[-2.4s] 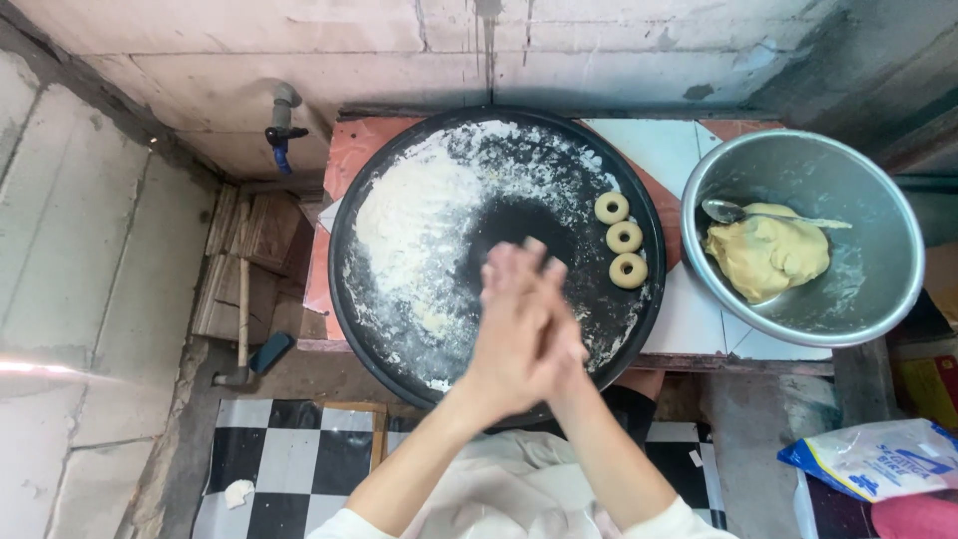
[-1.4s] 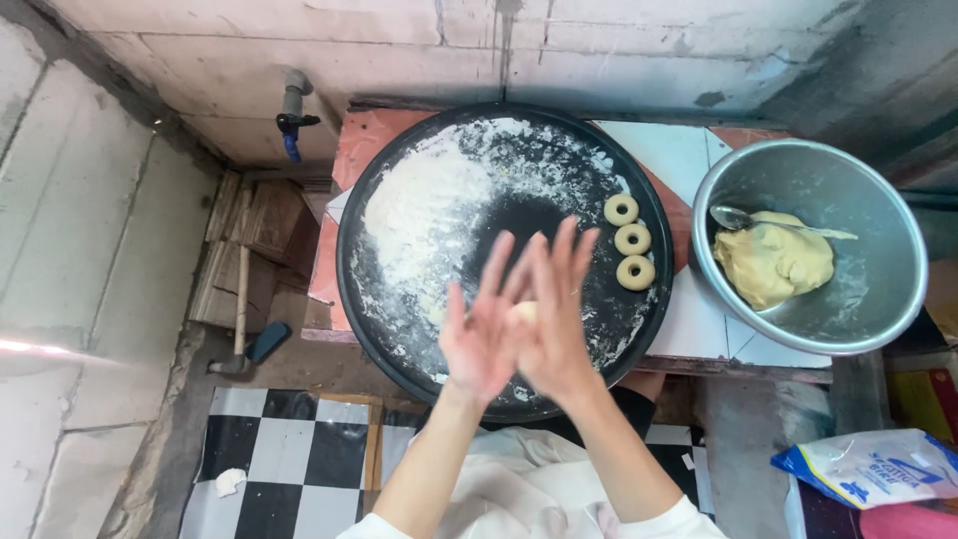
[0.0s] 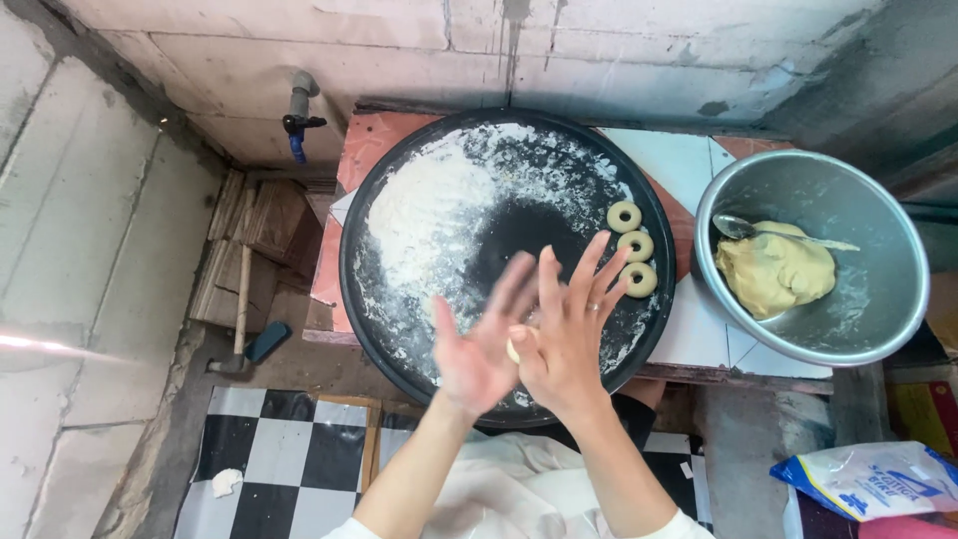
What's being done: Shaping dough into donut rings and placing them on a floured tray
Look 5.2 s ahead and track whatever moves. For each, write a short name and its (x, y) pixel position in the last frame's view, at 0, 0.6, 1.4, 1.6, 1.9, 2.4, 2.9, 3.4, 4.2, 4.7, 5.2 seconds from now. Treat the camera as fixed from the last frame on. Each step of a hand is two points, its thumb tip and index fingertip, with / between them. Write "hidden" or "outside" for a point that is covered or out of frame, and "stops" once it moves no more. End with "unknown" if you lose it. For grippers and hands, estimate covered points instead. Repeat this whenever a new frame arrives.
small pale dough ball: (516, 350) (507, 344) (494, 336) (501, 355) (506, 347) (514, 334) (478, 315) (502, 317) hidden hidden (515, 320)
left hand: (426, 291)/(520, 254) (432, 305)/(522, 257) (406, 286)/(496, 240) (459, 330)/(533, 285) (436, 296)/(508, 251) (462, 298)/(533, 264) (465, 287)/(490, 239) (501, 313)/(511, 268) (503, 303)/(483, 229) (621, 450)/(618, 322) (544, 331)/(529, 254)
right hand: (496, 342)/(527, 256) (464, 355)/(499, 265) (497, 316)/(529, 239) (474, 300)/(518, 251) (448, 368)/(456, 289) (505, 320)/(525, 243) (461, 345)/(483, 272) (497, 336)/(505, 265) (537, 284)/(522, 232) (603, 302)/(549, 234) (550, 294)/(510, 262)

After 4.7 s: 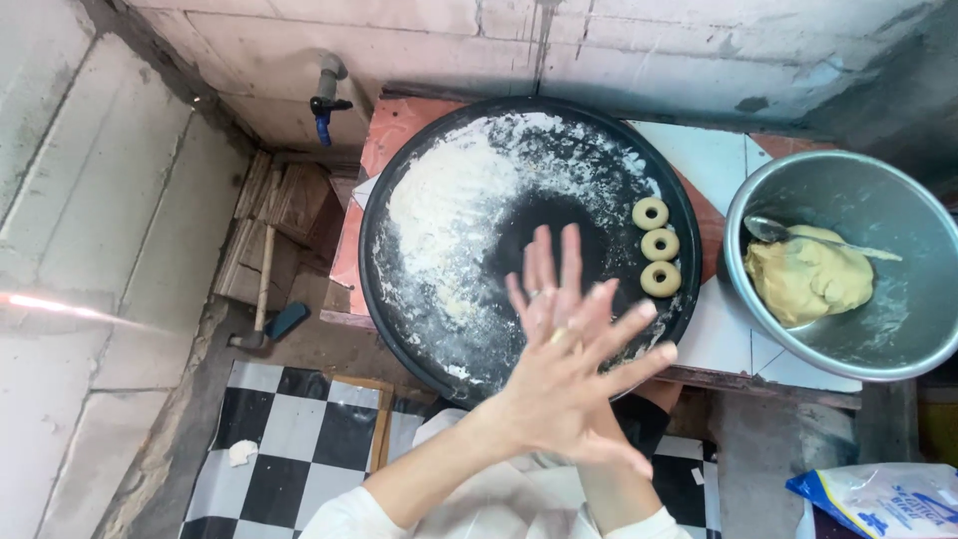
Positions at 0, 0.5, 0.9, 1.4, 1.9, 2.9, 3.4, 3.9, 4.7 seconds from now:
small pale dough ball: hidden (538, 321) (524, 323) (550, 306) (581, 327) (547, 301) (579, 341) (534, 321) hidden
left hand: (644, 463)/(650, 331) (568, 335)/(557, 254) (560, 328)/(542, 258) (566, 359)/(578, 295) (614, 407)/(617, 335) (563, 339)/(556, 284) (606, 377)/(616, 313) (558, 320)/(552, 245) (492, 311)/(565, 269)
right hand: (632, 309)/(578, 235) (575, 296)/(535, 261) (597, 299)/(554, 257) (625, 294)/(571, 249) (606, 291)/(558, 248) (600, 303)/(580, 257) (604, 290)/(573, 250) (576, 321)/(559, 270) (526, 340)/(559, 255)

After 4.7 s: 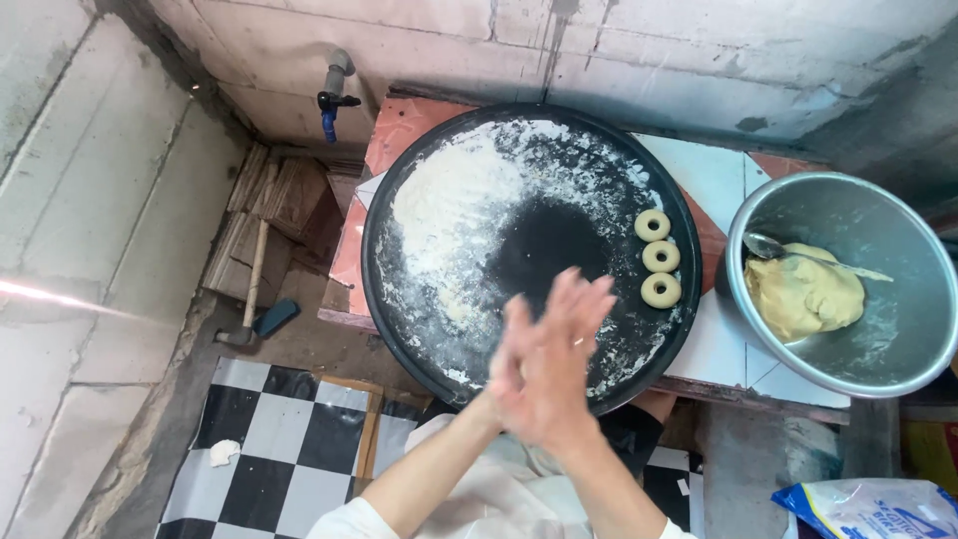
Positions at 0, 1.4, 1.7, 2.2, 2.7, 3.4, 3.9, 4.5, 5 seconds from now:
small pale dough ball: hidden (508, 352) (519, 345) (516, 350) (544, 344) (561, 347) (572, 349) (527, 311) (562, 346)
left hand: (501, 309)/(573, 270) (441, 292)/(520, 239) (433, 293)/(522, 244) (476, 315)/(546, 264) (519, 329)/(582, 301) (601, 398)/(596, 305) (630, 435)/(649, 364) (543, 319)/(537, 252) (586, 410)/(609, 341)
right hand: (535, 339)/(571, 255) (456, 397)/(470, 314) (478, 385)/(512, 289) (500, 362)/(542, 274) (550, 322)/(591, 261) (624, 306)/(592, 247) (600, 296)/(555, 253) (587, 320)/(559, 269) (611, 301)/(573, 251)

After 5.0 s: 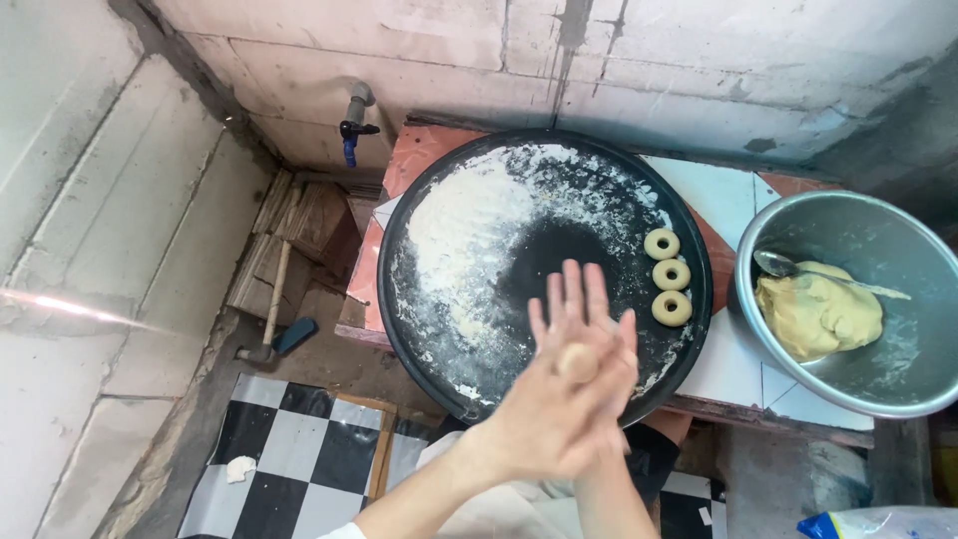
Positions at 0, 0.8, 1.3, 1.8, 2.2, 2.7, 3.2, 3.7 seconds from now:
small pale dough ball: (578, 362) (598, 381) (579, 368) (557, 369) (547, 380) (564, 372) (525, 374) (523, 383)
left hand: (602, 427)/(625, 358) (637, 445)/(651, 355) (623, 399)/(615, 310) (574, 331)/(584, 277) (525, 321)/(589, 287) (501, 325)/(591, 305) (461, 303)/(548, 268) (480, 312)/(558, 277)
right hand: (627, 318)/(588, 269) (645, 337)/(613, 290) (625, 365)/(600, 304) (555, 404)/(574, 330) (515, 410)/(524, 337) (528, 367)/(570, 287) (502, 386)/(530, 312) (483, 419)/(497, 327)

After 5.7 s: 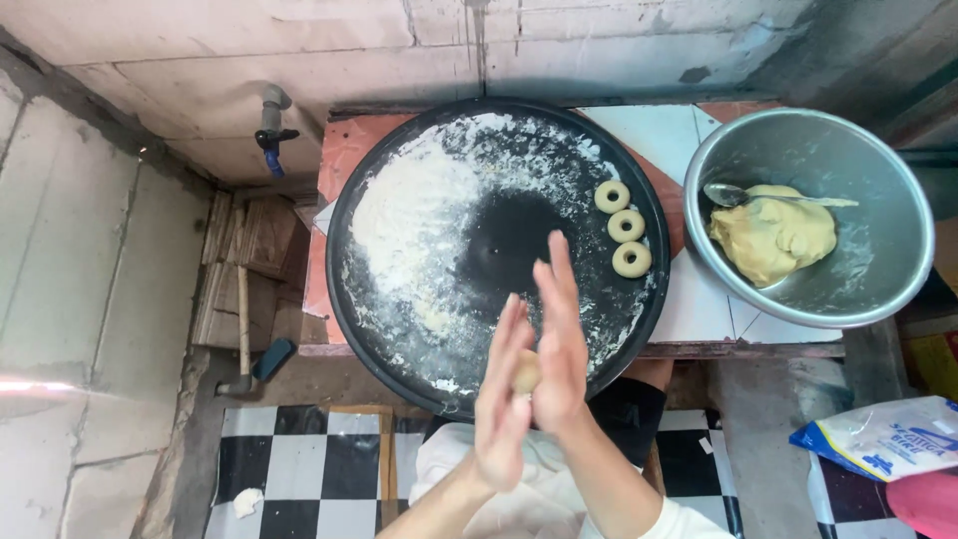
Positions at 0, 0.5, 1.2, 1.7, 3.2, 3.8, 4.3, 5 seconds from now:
small pale dough ball: (524, 371) (532, 359) (523, 330) (479, 313) (454, 379) (493, 360) (499, 368) (475, 345)
left hand: (525, 393)/(524, 323) (568, 420)/(536, 336) (557, 372)/(561, 314) (455, 286)/(490, 262) (384, 316)/(459, 253) (434, 302)/(515, 270) (445, 317)/(509, 263) (407, 295)/(475, 247)
right hand: (537, 346)/(523, 278) (554, 319)/(504, 279) (561, 294)/(507, 262) (507, 360)/(507, 297) (414, 415)/(447, 315) (560, 321)/(567, 249) (491, 304)/(510, 240) (482, 321)/(481, 265)

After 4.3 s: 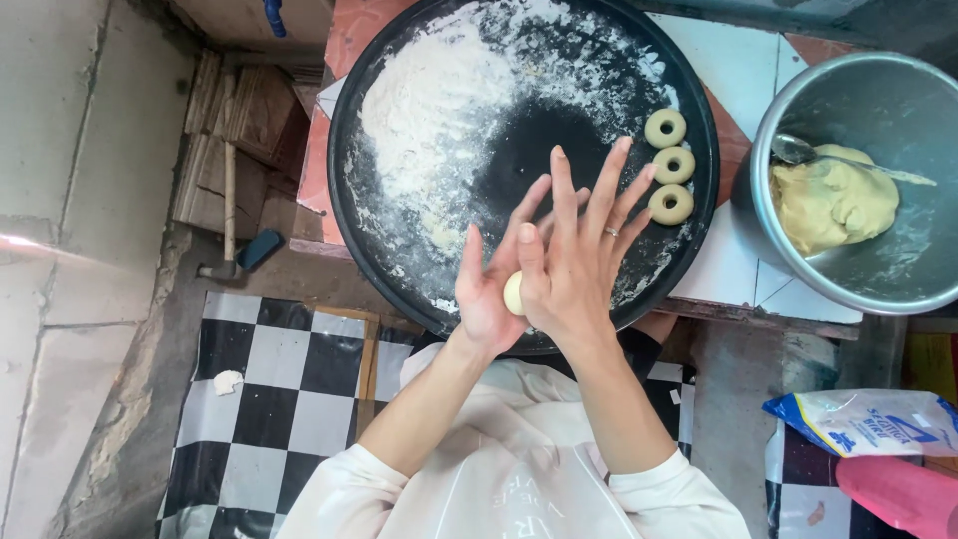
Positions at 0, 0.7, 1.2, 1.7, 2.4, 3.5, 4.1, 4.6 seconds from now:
small pale dough ball: (519, 293) (493, 264) (487, 263) (496, 282) (502, 270) (524, 273) (525, 258) (516, 222)
left hand: (470, 227)/(549, 178) (427, 195)/(512, 152) (430, 192)/(513, 159) (444, 199)/(536, 172) (426, 193)/(523, 152) (565, 289)/(560, 247) (566, 278)/(556, 234) (556, 229)/(538, 185)
right hand: (525, 221)/(560, 148) (513, 238)/(522, 173) (476, 288)/(482, 257) (493, 212)/(519, 149) (490, 287)/(515, 246) (515, 268)/(540, 224) (511, 267)/(540, 205) (515, 209)/(530, 176)

